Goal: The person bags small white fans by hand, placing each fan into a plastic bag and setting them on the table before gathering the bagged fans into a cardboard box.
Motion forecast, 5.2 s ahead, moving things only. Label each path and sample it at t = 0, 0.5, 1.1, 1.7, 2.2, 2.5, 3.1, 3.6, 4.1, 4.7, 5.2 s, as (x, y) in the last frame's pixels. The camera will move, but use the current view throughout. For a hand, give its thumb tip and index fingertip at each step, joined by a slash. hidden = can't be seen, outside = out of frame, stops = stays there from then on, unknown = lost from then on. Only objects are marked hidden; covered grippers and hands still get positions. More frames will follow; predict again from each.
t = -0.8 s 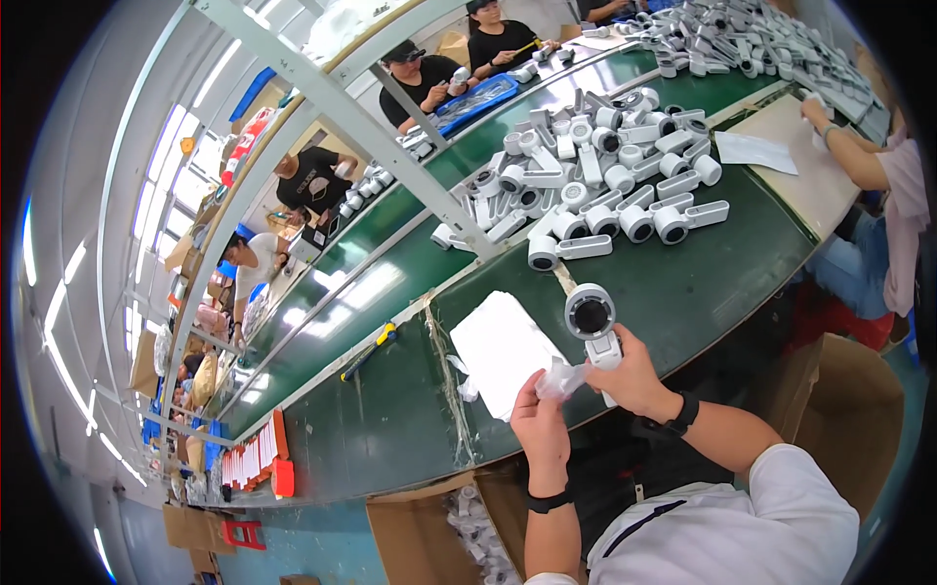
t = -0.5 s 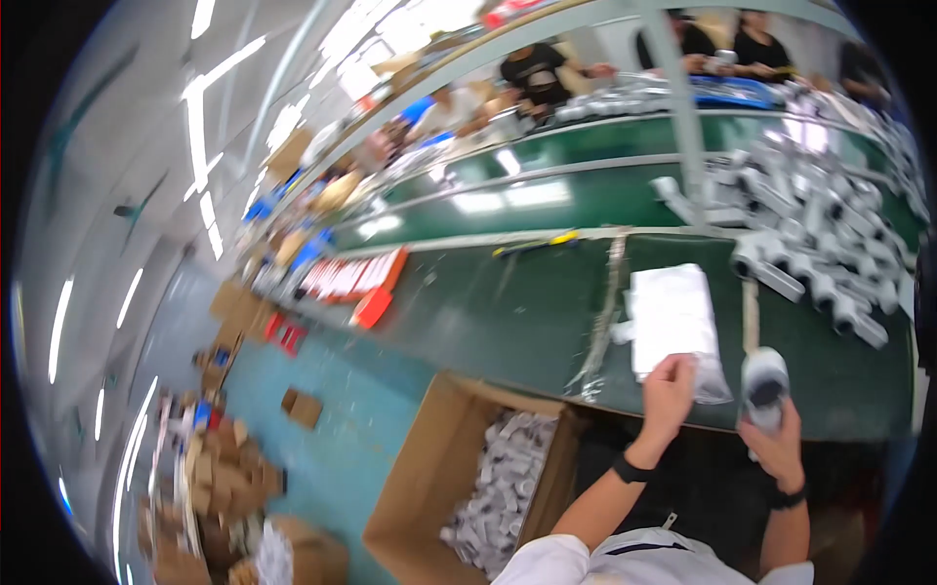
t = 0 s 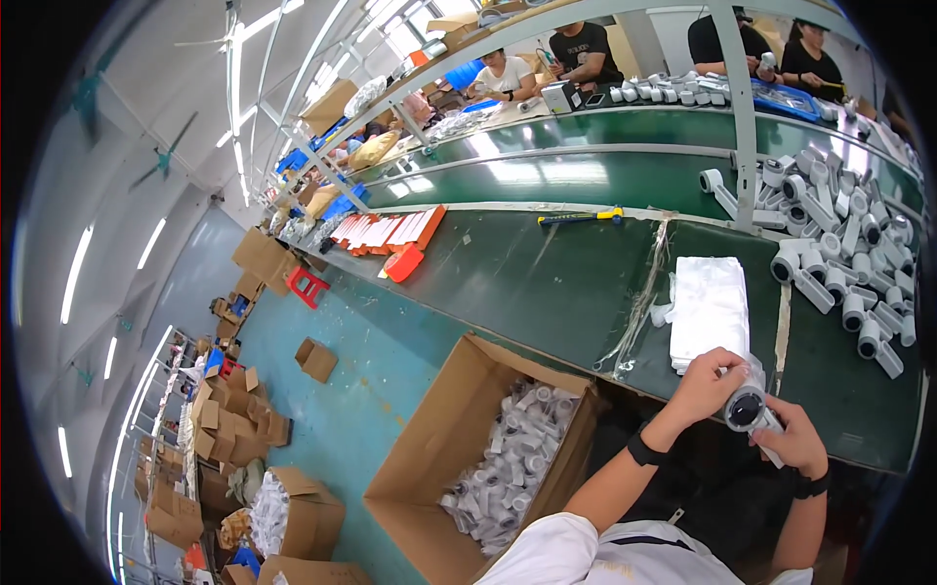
small white fan: (753, 417) (768, 375) (734, 361) (565, 297) (599, 305) stops
clear plastic bag: (747, 377) (763, 345) (737, 368) (567, 301) (598, 303) stops
small white fan: (799, 278) (799, 278) (799, 278) (799, 278) (787, 281) (811, 302) (783, 379) (738, 413) (745, 397) (741, 391) (764, 367)
clear plastic bag: hidden hidden hidden hidden hidden hidden (736, 376) (740, 366) (742, 365) (738, 378) (764, 375)
left hand: (742, 369)/(742, 368) (764, 408)/(766, 398) (718, 404)/(719, 377) (575, 324)/(554, 310) (696, 349)/(691, 333) (699, 343)/(695, 338) (722, 363)/(720, 364) (720, 359)/(721, 363) (718, 361)/(717, 362) (716, 368)/(714, 369) (728, 413)/(735, 399)
right hand: (755, 441)/(758, 387) (762, 398)/(773, 370) (740, 385)/(749, 362) (781, 348)/(790, 331) (798, 313)/(805, 299) (798, 342)/(804, 325) (744, 410)/(766, 387) (738, 431)/(749, 380) (741, 420)/(752, 381) (739, 409)/(743, 381) (755, 383)/(770, 356)

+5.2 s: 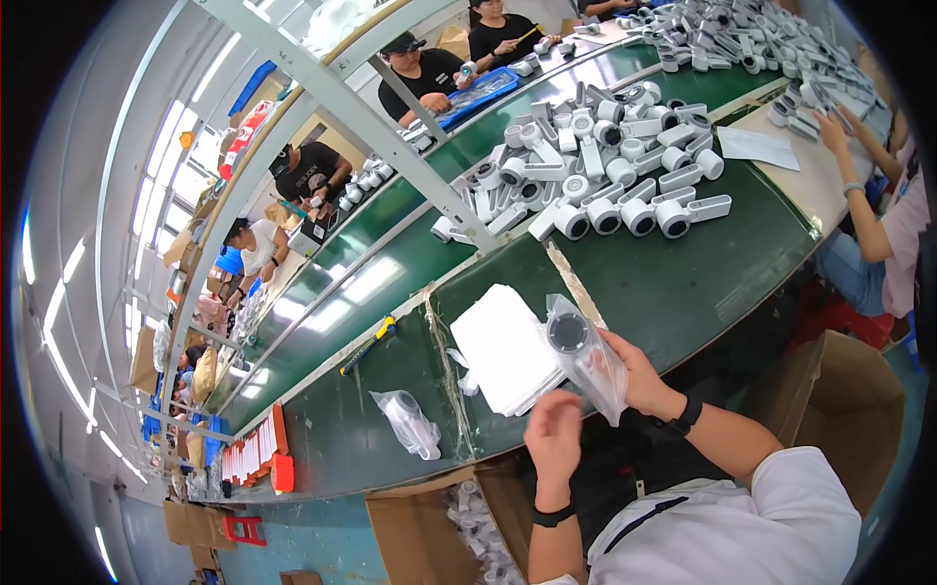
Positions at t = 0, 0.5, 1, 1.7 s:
small white fan: (581, 351) (470, 403) (392, 433) (390, 439)
clear plastic bag: (586, 358) (487, 405) (386, 431) (387, 438)
small white fan: (688, 215) (688, 215) (690, 215) (631, 300)
left hand: (583, 410)/(579, 395) (500, 432)/(493, 416) (406, 447)/(389, 454) (516, 370)/(513, 367)
right hand: (589, 365)/(588, 329) (586, 400)/(584, 390) (711, 222)/(703, 198) (646, 325)/(644, 305)

